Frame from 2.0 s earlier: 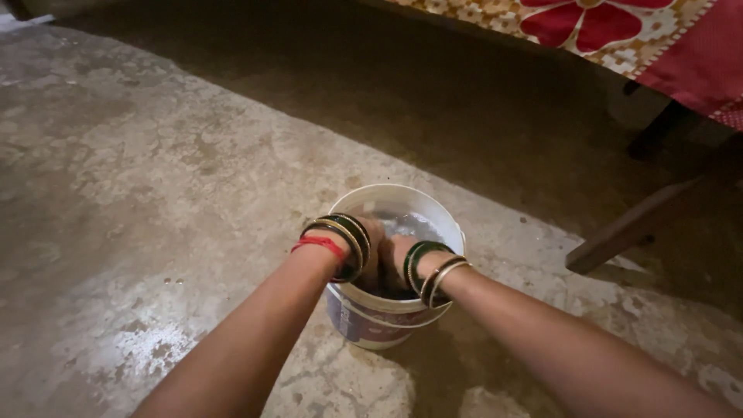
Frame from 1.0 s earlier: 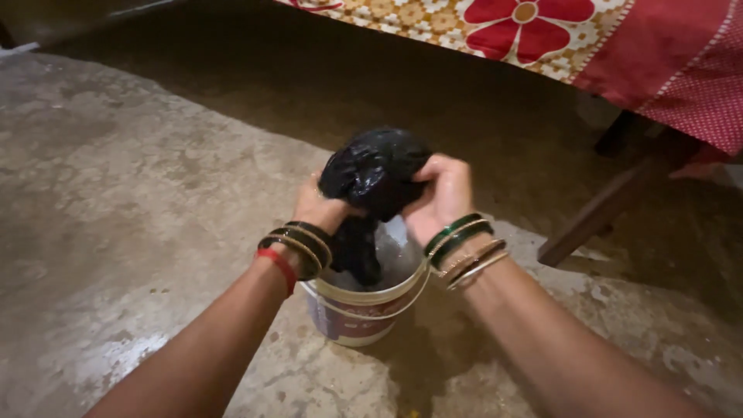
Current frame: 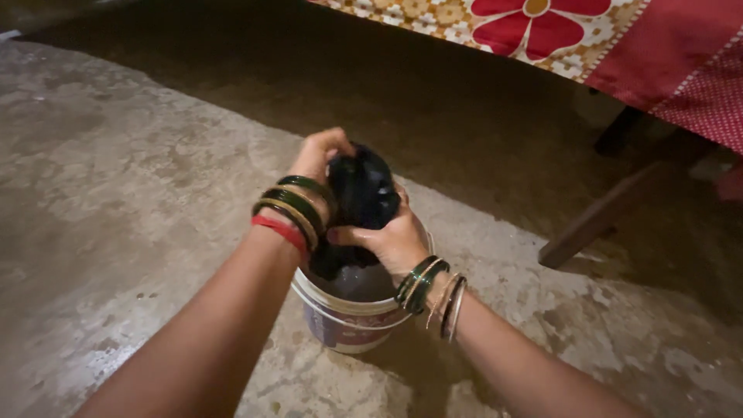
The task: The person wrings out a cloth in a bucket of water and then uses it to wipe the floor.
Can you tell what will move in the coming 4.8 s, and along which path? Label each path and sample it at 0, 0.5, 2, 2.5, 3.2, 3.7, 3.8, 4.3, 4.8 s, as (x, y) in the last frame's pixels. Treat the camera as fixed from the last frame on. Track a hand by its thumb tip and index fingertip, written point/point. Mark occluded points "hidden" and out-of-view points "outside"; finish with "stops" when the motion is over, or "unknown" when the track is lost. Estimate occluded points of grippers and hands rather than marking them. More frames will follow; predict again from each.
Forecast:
dark cleaning cloth: (360, 203) (367, 192) (368, 204) (353, 188) (358, 210) (361, 201) (357, 195) (364, 206) (367, 194)
left hand: (354, 147)/(362, 153) (349, 133)/(372, 154) (381, 189)/(349, 160) (310, 115)/(372, 132) (372, 181)/(356, 181) (339, 125)/(363, 141) (328, 112)/(368, 127) (379, 151)/(383, 158) (371, 143)/(363, 155)
right hand: (337, 230)/(360, 178) (355, 188)/(349, 176) (336, 241)/(351, 222) (347, 179)/(333, 209) (330, 241)/(346, 222) (347, 217)/(350, 222) (355, 194)/(348, 214) (336, 216)/(346, 224) (335, 227)/(361, 199)

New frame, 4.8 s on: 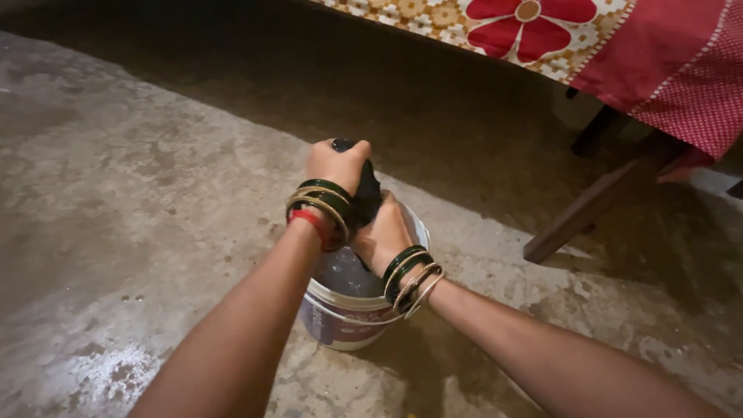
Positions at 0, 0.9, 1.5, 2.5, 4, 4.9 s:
dark cleaning cloth: (363, 195) (526, 191) (726, 296) (691, 284) (590, 265) (605, 267)
left hand: (367, 143)/(358, 156) (536, 136)/(516, 138) (695, 235)/(678, 227) (613, 278)/(611, 265) (579, 281)/(583, 256) (587, 291)/(601, 255)
right hand: (334, 228)/(359, 199) (557, 176)/(544, 183) outside outside (602, 282)/(606, 252) (614, 294)/(626, 253)

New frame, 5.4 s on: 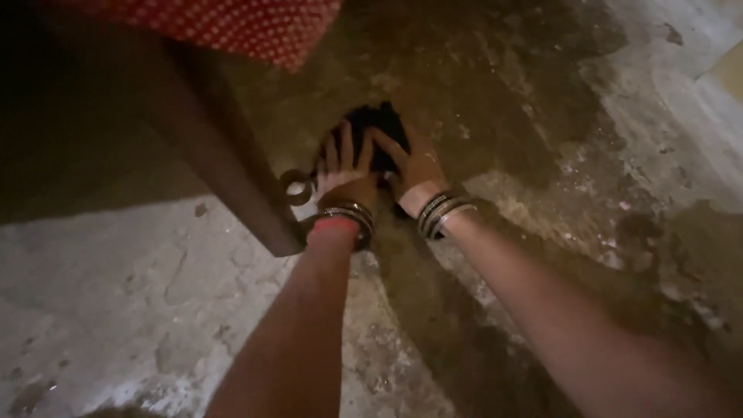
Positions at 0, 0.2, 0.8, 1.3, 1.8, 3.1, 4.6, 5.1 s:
dark cleaning cloth: (369, 142) (360, 142) (382, 190) (442, 245) (526, 250) (461, 256) (505, 277) (444, 297)
left hand: (378, 175)/(366, 129) (368, 167)/(362, 126) (385, 237)/(392, 191) (464, 301)/(450, 245) (519, 283)/(539, 249) (461, 294)/(470, 254) (497, 322)/(498, 283) (457, 352)/(443, 301)
right hand: (390, 175)/(375, 130) (382, 168)/(369, 122) (417, 226)/(398, 184) (486, 283)/(459, 245) (550, 302)/(548, 247) (493, 305)/(478, 254) (541, 334)/(521, 287) (493, 364)/(455, 308)

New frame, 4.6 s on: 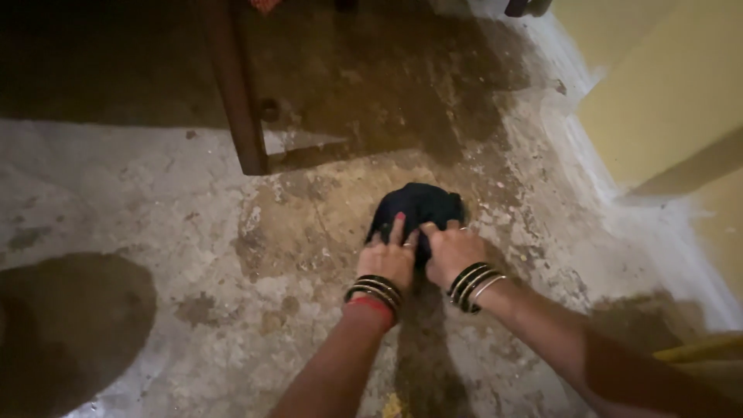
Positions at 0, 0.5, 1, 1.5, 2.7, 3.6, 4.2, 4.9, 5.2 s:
dark cleaning cloth: (416, 219) (364, 225) (430, 203) (553, 211) (414, 208) (467, 230) (354, 213) (500, 217) (534, 253)
left hand: (406, 256)/(412, 229) (369, 272)/(365, 232) (451, 247)/(442, 206) (561, 245)/(565, 222) (412, 251)/(414, 224) (432, 250)/(455, 244) (322, 248)/(342, 226) (544, 210)/(548, 172) (485, 246)/(495, 212)
right hand: (436, 262)/(426, 226) (396, 281)/(371, 233) (464, 244)/(446, 200) (577, 210)/(581, 211) (447, 238)/(427, 216) (470, 273)/(473, 243) (352, 273)/(357, 226) (505, 237)/(497, 239) (498, 259)/(530, 224)

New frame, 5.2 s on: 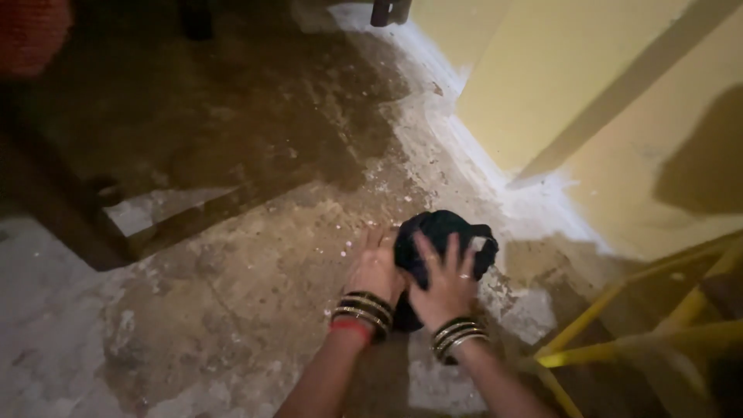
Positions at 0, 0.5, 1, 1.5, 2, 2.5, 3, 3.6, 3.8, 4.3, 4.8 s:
dark cleaning cloth: (441, 258) (494, 211) (562, 268) (550, 289) (547, 227) (358, 226) (254, 250) (373, 223) (351, 228) (261, 255) (410, 289)
left hand: (394, 268)/(395, 230) (399, 263)/(399, 220) (376, 260)/(348, 215) (376, 277)/(348, 212) (376, 281)/(349, 215) (307, 246)/(303, 233) (259, 291)/(276, 238) (372, 261)/(383, 219) (339, 254)/(349, 223) (244, 293)/(259, 246) (411, 319)/(416, 292)
right hand: (411, 273)/(430, 231) (474, 213)/(485, 191) (537, 259)/(568, 256) (503, 256)/(555, 269) (515, 217)/(544, 216) (341, 260)/(338, 232) (295, 292)/(261, 271) (409, 276)/(390, 231) (362, 280)/(351, 239) (288, 321)/(259, 280) (430, 329)/(422, 304)

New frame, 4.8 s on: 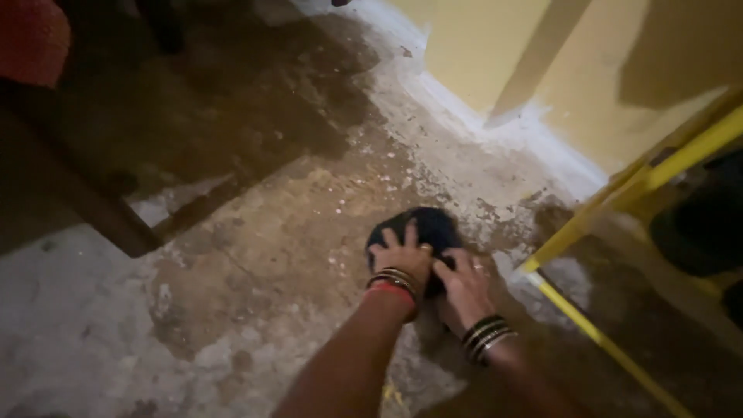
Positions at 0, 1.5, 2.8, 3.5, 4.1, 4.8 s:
dark cleaning cloth: (416, 246) (353, 276) (425, 309) (192, 379) (308, 293) (268, 292)
left hand: (420, 275)/(423, 250) (362, 308)/(356, 261) (435, 322)/(430, 289) outside/(195, 372) (324, 333)/(302, 284) (269, 337)/(258, 283)
right hand: (440, 281)/(429, 259) (369, 318)/(362, 279) (439, 344)/(435, 307) outside/(200, 390) (336, 328)/(314, 295) (264, 340)/(267, 298)

